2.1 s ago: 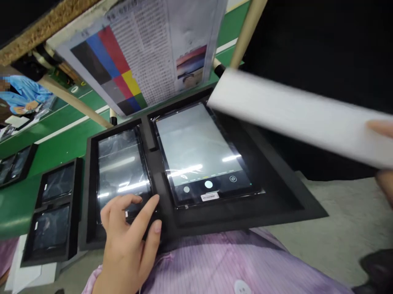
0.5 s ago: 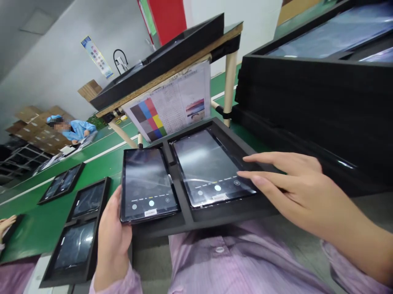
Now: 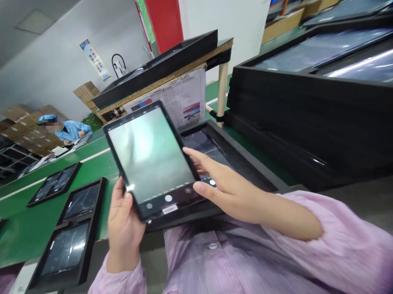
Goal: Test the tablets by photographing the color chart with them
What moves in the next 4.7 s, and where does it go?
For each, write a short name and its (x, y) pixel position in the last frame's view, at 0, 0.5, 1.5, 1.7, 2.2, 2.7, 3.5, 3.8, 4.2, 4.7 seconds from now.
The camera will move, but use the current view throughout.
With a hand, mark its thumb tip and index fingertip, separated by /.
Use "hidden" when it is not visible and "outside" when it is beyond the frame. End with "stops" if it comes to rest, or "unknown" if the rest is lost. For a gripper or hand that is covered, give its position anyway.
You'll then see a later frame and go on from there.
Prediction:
black tablet: (152, 162) (172, 151) (167, 139) (167, 139) (162, 141) (162, 149) (157, 139) (160, 142) stops
left hand: (130, 188)/(124, 174) (146, 187)/(140, 176) (187, 200)/(137, 178) (187, 201)/(137, 178) (179, 203)/(137, 171) (175, 201)/(136, 176) (169, 191)/(134, 165) (171, 190)/(134, 166) stops
right hand: (192, 182)/(182, 149) (213, 148)/(201, 135) (209, 146)/(197, 153) (208, 144)/(197, 152) (202, 142)/(190, 148) unknown

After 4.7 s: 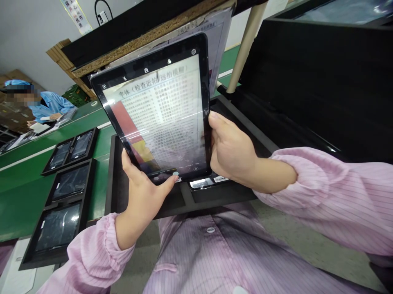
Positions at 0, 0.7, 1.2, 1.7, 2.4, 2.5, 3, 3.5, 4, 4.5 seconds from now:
black tablet: (160, 116) (160, 117) (160, 144) (159, 153) (146, 165) stops
black tablet: (208, 180) (208, 180) (208, 180) (208, 180) (216, 141) (215, 140) (204, 122) (168, 115) stops
left hand: (175, 174)/(125, 145) (175, 174)/(126, 146) (109, 156)/(104, 138) (113, 164)/(105, 147) (115, 159)/(113, 147) (126, 164)/(123, 147) (176, 159)/(162, 136) (178, 169)/(135, 146) (178, 166)/(134, 142) (180, 167)/(133, 142)
right hand: (204, 111)/(193, 121) (204, 110)/(192, 118) (212, 96)/(192, 46) (203, 101)/(198, 61) (231, 122)/(225, 118) (222, 127)/(222, 113) (227, 118)/(220, 94) (209, 109)/(191, 110) (207, 110)/(190, 109) (209, 108)/(188, 107)

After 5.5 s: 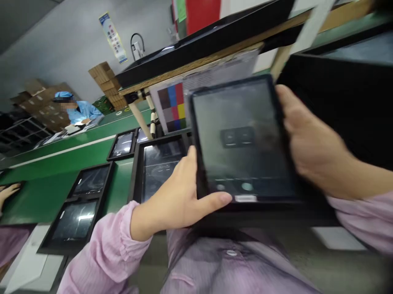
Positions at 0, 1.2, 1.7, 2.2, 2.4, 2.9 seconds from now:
black tablet: (241, 140) (233, 169) stops
black foam tablet tray: (132, 142) (125, 136) (117, 151) (103, 179) stops
left hand: (221, 195)/(195, 145) (125, 134)/(125, 135) unknown

